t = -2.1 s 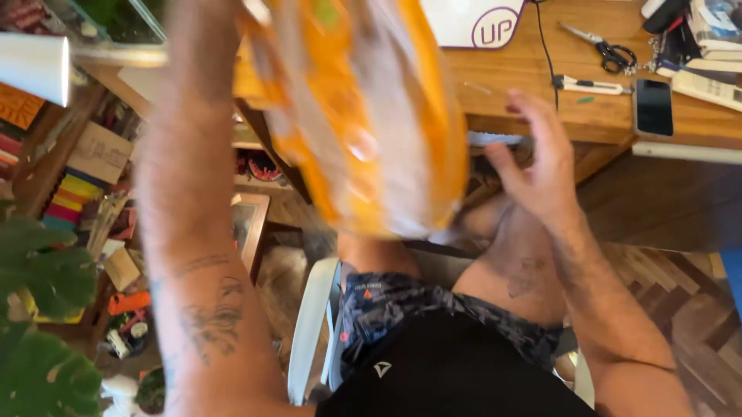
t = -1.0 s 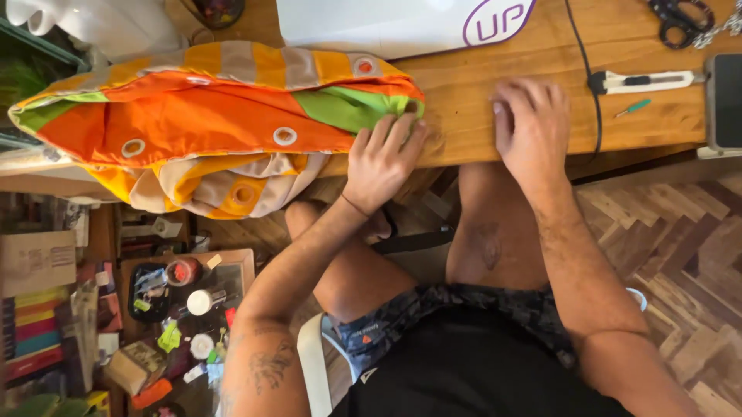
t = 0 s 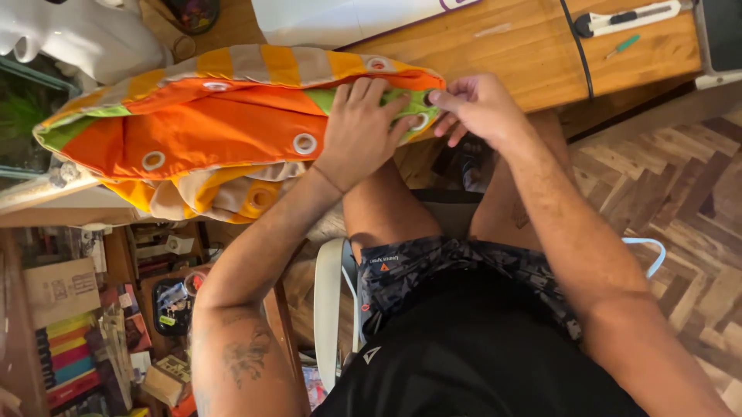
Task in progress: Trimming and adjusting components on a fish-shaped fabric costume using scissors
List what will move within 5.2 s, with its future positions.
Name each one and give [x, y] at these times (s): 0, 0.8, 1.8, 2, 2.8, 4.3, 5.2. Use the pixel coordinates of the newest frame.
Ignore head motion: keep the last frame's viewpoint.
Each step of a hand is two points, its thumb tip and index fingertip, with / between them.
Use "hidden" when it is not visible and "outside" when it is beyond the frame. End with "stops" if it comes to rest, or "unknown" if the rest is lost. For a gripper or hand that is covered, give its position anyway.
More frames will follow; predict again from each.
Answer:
orange striped fish costume: [226, 130] [249, 119] [257, 117] [258, 115] [360, 64] [268, 125] [260, 114]
white plastic grommet ring: hidden hidden hidden hidden hidden [662, 72] [446, 84]
left hand: [421, 118]/[408, 96] [440, 100]/[438, 90] [438, 94]/[434, 90] [451, 100]/[434, 82] [448, 103]/[443, 83] [462, 106]/[455, 79] [442, 92]/[441, 85]
right hand: [430, 98]/[433, 104] [454, 93]/[451, 66] [456, 100]/[460, 86] [458, 98]/[464, 81] outside [664, 87]/[674, 74] [461, 92]/[462, 94]

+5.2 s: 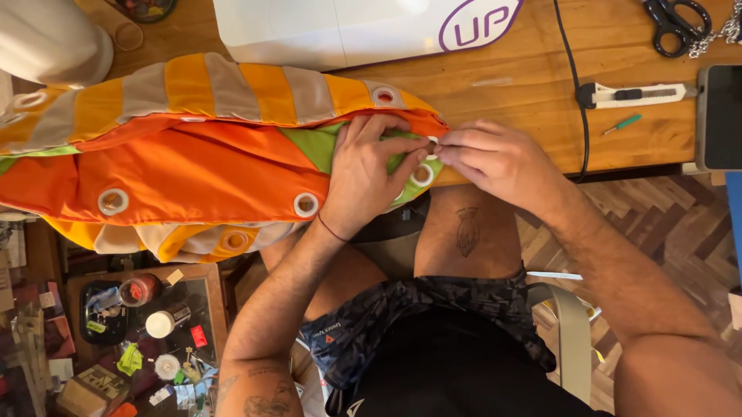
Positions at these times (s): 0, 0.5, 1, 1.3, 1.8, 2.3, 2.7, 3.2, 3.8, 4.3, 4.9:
orange striped fish costume: [209, 156] [206, 160] [208, 156] [206, 154] [210, 155] [211, 148] [207, 152] [209, 153] [223, 153] [214, 154] [215, 152]
left hand: [424, 155]/[425, 146] [427, 162]/[431, 143] [421, 150]/[427, 144] [417, 152]/[419, 142] [428, 144]/[433, 137] [413, 134]/[424, 130] [418, 120]/[411, 122] [415, 130]/[409, 122] [428, 151]/[430, 139] [428, 158]/[424, 145] [435, 154]/[419, 155]
right hand: [445, 160]/[446, 160] [448, 152]/[445, 149] [443, 153]/[444, 149] [445, 149]/[452, 148] [443, 146]/[453, 143] [437, 146]/[444, 142] [439, 142]/[436, 146] [439, 145]/[444, 144] [442, 152]/[456, 153] [457, 169]/[452, 153] [516, 87]/[514, 59]

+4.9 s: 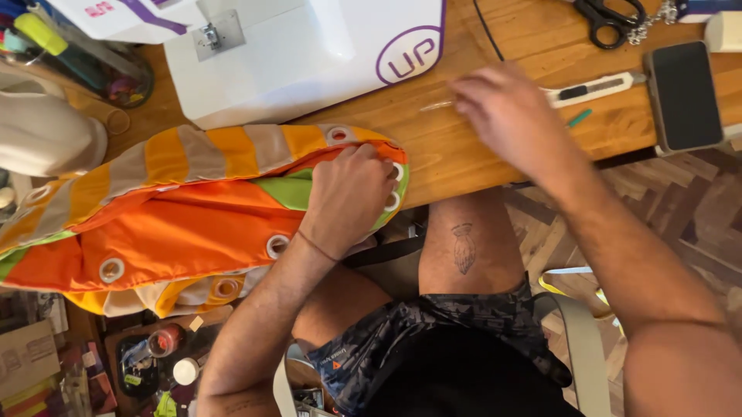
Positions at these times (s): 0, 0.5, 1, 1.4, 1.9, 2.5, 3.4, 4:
orange striped fish costume: [191, 218] [190, 218] [190, 213] [198, 210] [202, 204] [201, 202] stops
small clear plastic stick: [438, 105] [424, 133] [408, 162] [412, 172] [410, 167] [409, 167] hidden hidden
left hand: [397, 183]/[383, 185] [400, 178]/[393, 170] [400, 177]/[392, 169] [401, 178]/[393, 169] [397, 176]/[392, 163] [400, 175]/[394, 161] [396, 177]/[387, 164] [363, 125]/[374, 113]
right hand: [455, 111]/[448, 86] [419, 162]/[414, 156] [417, 166]/[410, 163] [425, 173]/[416, 169] [423, 168]/[413, 162] [417, 172]/[411, 165] [427, 152]/[421, 145] [425, 117]/[443, 97]

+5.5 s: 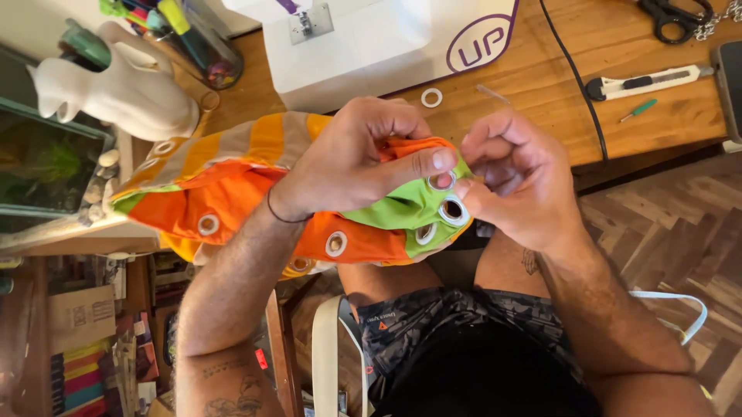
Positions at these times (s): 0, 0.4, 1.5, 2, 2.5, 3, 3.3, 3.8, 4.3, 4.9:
orange striped fish costume: [278, 191] [266, 243] [284, 277] [292, 275] [304, 307] [410, 383] [415, 340] [409, 263] [415, 245] [403, 257]
white plastic grommet ring: [431, 98] [431, 98] [431, 98] [431, 98] [431, 98] [431, 98] [431, 98] [431, 98] [455, 131] [495, 194]
left hand: [456, 164]/[445, 179] [446, 275]/[406, 265] [444, 304]/[405, 298] [433, 309]/[376, 304] [411, 351]/[378, 341] [511, 405]/[482, 399] [518, 326]/[506, 320] [421, 135]/[418, 128] [449, 125]/[454, 123] [491, 193]/[486, 184]
right hand: [451, 186]/[466, 155] [454, 248]/[482, 220] [456, 296]/[480, 263] [451, 287]/[486, 257] [462, 320]/[498, 289] [523, 368]/[499, 337] [520, 294]/[510, 290] [514, 195]/[506, 194] [506, 183]/[496, 177] [513, 190]/[501, 188]

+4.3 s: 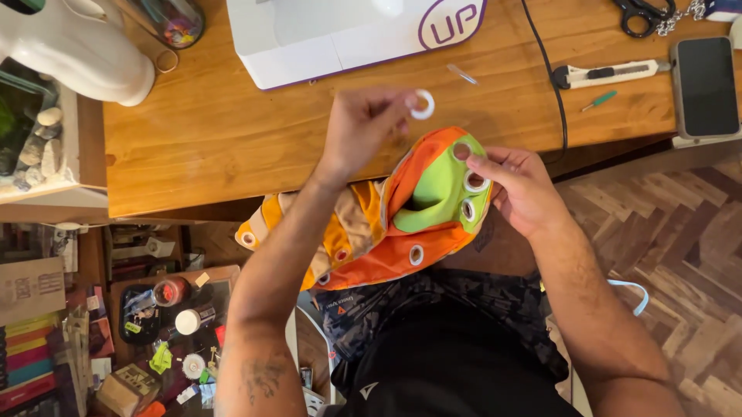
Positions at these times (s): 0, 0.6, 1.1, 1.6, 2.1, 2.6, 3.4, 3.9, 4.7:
orange striped fish costume: [377, 220] [364, 231] [356, 231] [347, 233] [347, 235] [349, 234] [351, 239] [351, 253] [343, 244]
white plastic grommet ring: [421, 104] [454, 170] [456, 175] [454, 185] [453, 195] [452, 197] [447, 192] [453, 219] [438, 209]
left hand: [415, 97]/[420, 95] [450, 169]/[446, 159] [451, 170]/[445, 164] [448, 179]/[446, 159] [453, 192]/[449, 170] [446, 190]/[453, 176] [443, 199]/[443, 195] [445, 221]/[450, 223] [432, 212]/[424, 212]
right hand: [468, 161]/[460, 155] [475, 169]/[464, 167] [458, 182]/[453, 185] [456, 193]/[454, 193] [457, 203]/[454, 206] [461, 201]/[460, 210] [456, 192]/[450, 194] [459, 216]/[456, 223] [445, 214]/[441, 220]

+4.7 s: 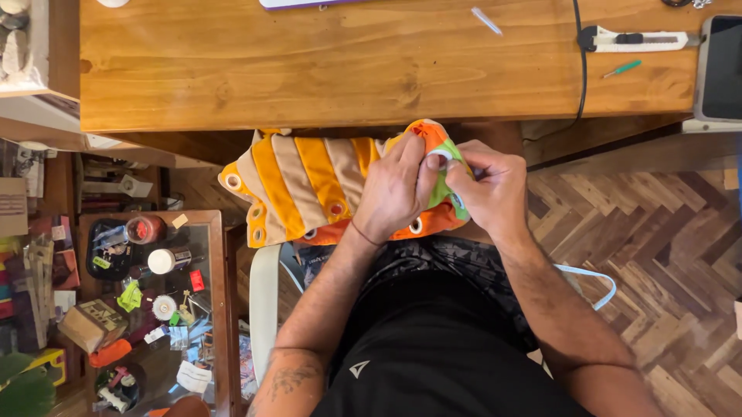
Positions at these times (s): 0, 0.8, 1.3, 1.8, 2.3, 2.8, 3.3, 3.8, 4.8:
orange striped fish costume: [336, 185] [337, 187] [340, 186] [333, 180] [340, 140] outside [228, 22] [236, 18] [250, 8]
white plastic grommet ring: [441, 159] [435, 169] [436, 172] [426, 146] [408, 29] outside [432, 61] [434, 61] [439, 61]
left hand: [434, 160]/[425, 162] [422, 158]/[432, 179] [426, 164]/[427, 183] [419, 158]/[393, 115] [321, 181]/[303, 166] outside [346, 92]/[384, 7] [433, 92]/[445, 68] [425, 119]/[453, 60]
right hand: [446, 166]/[441, 172] [440, 174]/[437, 183] [441, 170]/[443, 183] [428, 140]/[434, 158] [427, 14]/[432, 36] outside [443, 65]/[440, 80] [442, 90]/[459, 108] [463, 96]/[460, 86]

